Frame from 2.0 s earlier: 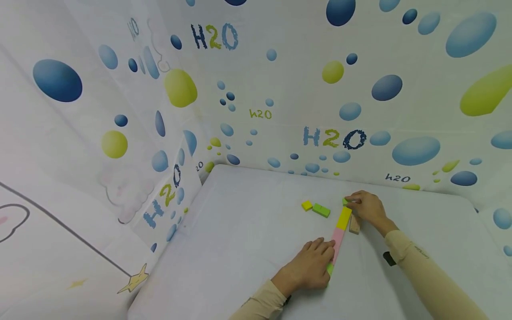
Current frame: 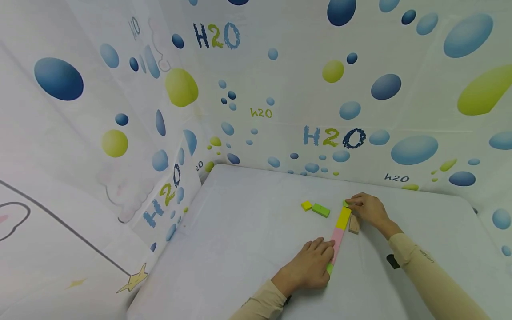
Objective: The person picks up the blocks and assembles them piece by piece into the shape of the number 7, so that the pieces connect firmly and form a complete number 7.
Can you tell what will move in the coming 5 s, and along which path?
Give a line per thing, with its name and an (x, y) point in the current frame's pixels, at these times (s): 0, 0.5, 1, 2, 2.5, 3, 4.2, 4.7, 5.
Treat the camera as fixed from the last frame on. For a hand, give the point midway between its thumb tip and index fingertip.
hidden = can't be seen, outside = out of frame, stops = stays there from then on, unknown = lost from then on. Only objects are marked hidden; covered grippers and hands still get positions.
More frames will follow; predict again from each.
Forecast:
plain wooden rectangular block: (354, 224) (354, 224) (354, 224) (353, 225) (354, 222) (355, 221) (361, 207) (360, 203) (360, 201)
right hand: (342, 204) (342, 204) (343, 202) (348, 215) (350, 225) (350, 224) (359, 208) (359, 205) (359, 202)

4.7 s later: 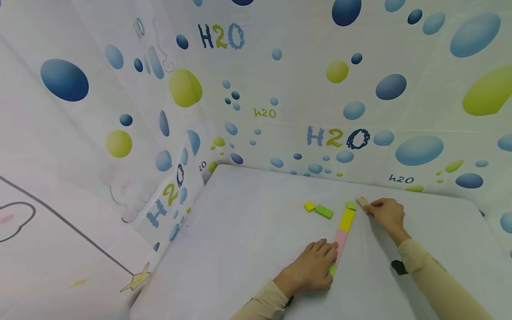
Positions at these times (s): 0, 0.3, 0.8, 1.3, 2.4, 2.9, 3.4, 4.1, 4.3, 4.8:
plain wooden rectangular block: (364, 204) (364, 202) (361, 199) (356, 196) (346, 194) (341, 194) (339, 195) stops
right hand: (363, 206) (363, 204) (363, 200) (358, 198) (347, 194) (343, 194) (340, 194) stops

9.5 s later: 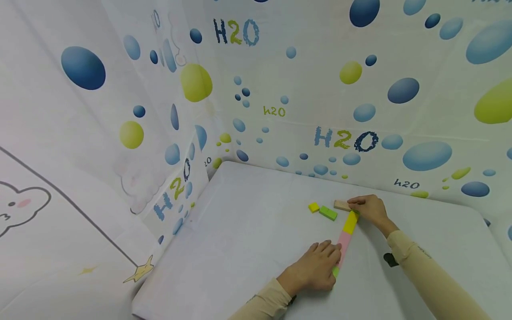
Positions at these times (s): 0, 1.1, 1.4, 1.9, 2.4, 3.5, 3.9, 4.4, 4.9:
left hand: (328, 267) (327, 267) (327, 267) (329, 265) (328, 266) (327, 265) (327, 265) (328, 251) (322, 216)

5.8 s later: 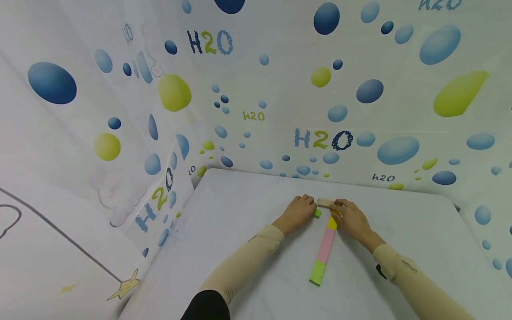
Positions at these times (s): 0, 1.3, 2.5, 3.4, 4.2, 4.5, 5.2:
green rectangular block: (317, 213) (314, 209) (313, 205) (314, 202) stops
left hand: (306, 208) (303, 206) (300, 202) (301, 199) (302, 198) (303, 198) (298, 196)

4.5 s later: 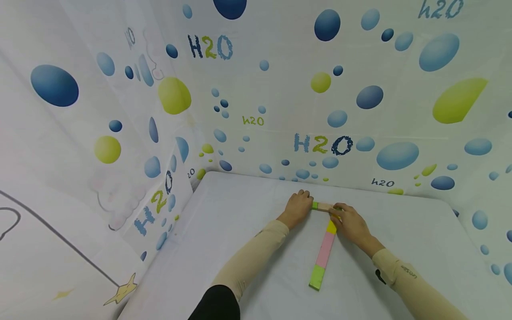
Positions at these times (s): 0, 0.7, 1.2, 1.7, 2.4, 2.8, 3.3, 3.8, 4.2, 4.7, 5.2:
left hand: (302, 202) (298, 200) (291, 205) (288, 210) (287, 206) (287, 205) (288, 203) stops

